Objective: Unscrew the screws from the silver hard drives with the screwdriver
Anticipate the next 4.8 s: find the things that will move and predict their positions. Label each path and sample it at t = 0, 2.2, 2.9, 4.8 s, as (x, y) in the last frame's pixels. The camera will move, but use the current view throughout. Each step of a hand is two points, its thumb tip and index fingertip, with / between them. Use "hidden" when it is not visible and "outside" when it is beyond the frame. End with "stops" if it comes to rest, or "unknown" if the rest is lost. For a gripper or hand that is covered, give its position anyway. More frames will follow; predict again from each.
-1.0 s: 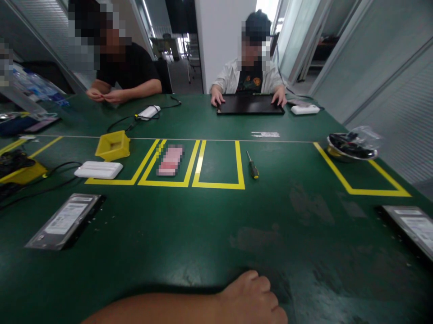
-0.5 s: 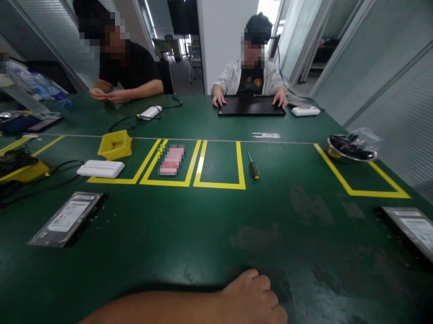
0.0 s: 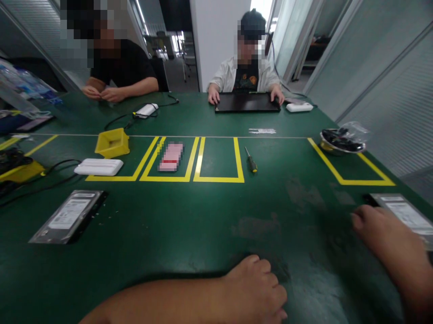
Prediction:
silver hard drive: (68, 216) (128, 206) (214, 223) (224, 231)
left hand: (287, 319)/(272, 298) (134, 218)/(124, 190) (225, 240)/(214, 209) unknown

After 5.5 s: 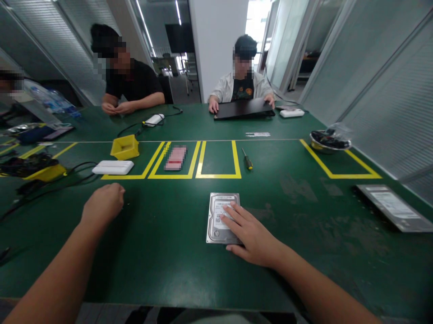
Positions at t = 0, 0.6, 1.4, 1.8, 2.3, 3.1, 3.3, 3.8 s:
left hand: (125, 191)/(122, 195) (202, 187)/(202, 188) (204, 191)/(205, 190) (206, 192)/(209, 194) (207, 191)/(209, 193) stops

